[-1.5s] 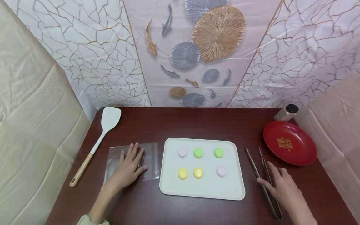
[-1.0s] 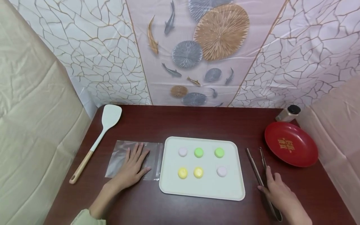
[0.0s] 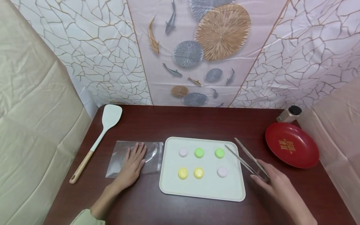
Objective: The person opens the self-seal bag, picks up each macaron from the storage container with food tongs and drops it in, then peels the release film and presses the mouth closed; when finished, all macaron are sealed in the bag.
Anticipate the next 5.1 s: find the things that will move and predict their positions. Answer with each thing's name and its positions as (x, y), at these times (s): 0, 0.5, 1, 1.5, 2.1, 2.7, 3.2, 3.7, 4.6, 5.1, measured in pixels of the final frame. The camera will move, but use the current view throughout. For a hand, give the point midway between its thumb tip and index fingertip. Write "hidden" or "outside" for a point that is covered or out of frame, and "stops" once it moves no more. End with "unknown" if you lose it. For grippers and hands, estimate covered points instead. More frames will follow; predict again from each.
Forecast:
metal food tongs: (251, 164) (243, 168) (241, 168) (214, 164) (187, 161) (178, 160) (166, 162) (157, 163) (146, 161) (160, 160)
green macaron: (219, 153) (219, 153) (219, 153) (189, 152) (160, 156) (151, 158) (144, 162) hidden hidden hidden
left hand: (150, 152) (149, 150) (147, 149) (146, 150) (148, 152) (149, 153) (149, 153) (148, 151) (144, 150) (141, 151)
right hand: (257, 169) (249, 173) (248, 173) (221, 168) (193, 162) (183, 161) (175, 162) (163, 163) (154, 161) (170, 161)

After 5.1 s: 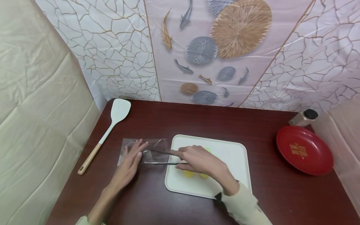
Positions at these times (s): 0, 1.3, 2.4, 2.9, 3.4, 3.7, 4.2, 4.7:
metal food tongs: (168, 158) (253, 187) (207, 169) (184, 160) (168, 161) (162, 160) (157, 158) (157, 158)
pale purple macaron: (229, 173) (229, 173) (179, 160) (159, 153) (145, 158) hidden hidden hidden
right hand: (178, 159) (264, 196) (215, 171) (194, 161) (175, 161) (172, 160) (166, 158) (164, 158)

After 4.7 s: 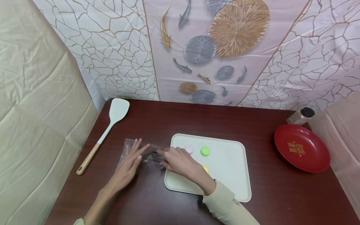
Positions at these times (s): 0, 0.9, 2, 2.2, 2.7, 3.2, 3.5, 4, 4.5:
metal food tongs: (156, 157) (205, 168) (232, 182) (231, 182) (229, 179) (215, 172) (202, 169) (189, 161) (176, 161)
yellow macaron: (206, 169) (206, 169) (206, 169) (206, 169) (204, 170) (189, 163) (176, 160) (164, 155) (152, 158)
right hand: (163, 157) (215, 171) (241, 187) (239, 187) (237, 184) (223, 176) (211, 172) (199, 163) (186, 162)

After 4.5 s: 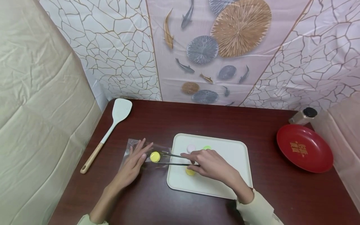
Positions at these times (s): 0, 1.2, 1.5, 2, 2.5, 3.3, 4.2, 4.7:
metal food tongs: (179, 160) (167, 159) (173, 161) (218, 160) (229, 163) (211, 165) (179, 161) (173, 158)
green macaron: (208, 148) (208, 148) (208, 148) (208, 148) (208, 148) (187, 153) (156, 155) (151, 151)
yellow macaron: (155, 157) (147, 159) stops
right hand: (188, 161) (176, 159) (188, 161) (227, 164) (236, 168) (219, 169) (187, 163) (180, 159)

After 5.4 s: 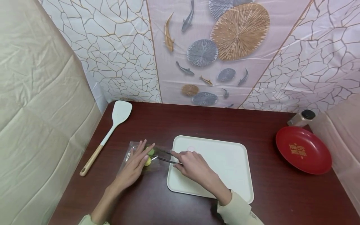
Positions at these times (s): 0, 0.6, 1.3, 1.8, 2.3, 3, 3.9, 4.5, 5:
metal food tongs: (169, 157) (191, 164) (217, 180) (216, 179) (211, 168) (192, 161) (176, 164) (206, 157) (214, 159)
yellow macaron: (190, 172) (190, 172) (190, 172) (190, 172) (186, 161) (168, 156) (155, 162) stops
right hand: (176, 158) (200, 166) (224, 183) (224, 182) (221, 172) (201, 163) (186, 165) (214, 160) (222, 162)

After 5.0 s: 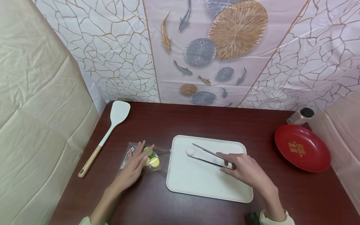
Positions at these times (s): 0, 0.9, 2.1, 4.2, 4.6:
metal food tongs: (213, 158) (206, 162) (180, 161) (273, 188) (273, 188)
pale purple macaron: (190, 151) (182, 154) (158, 153) stops
left hand: (155, 151) (155, 152) (157, 151) (172, 147) (171, 144)
right hand: (221, 162) (215, 165) (188, 162) (236, 164) (162, 180)

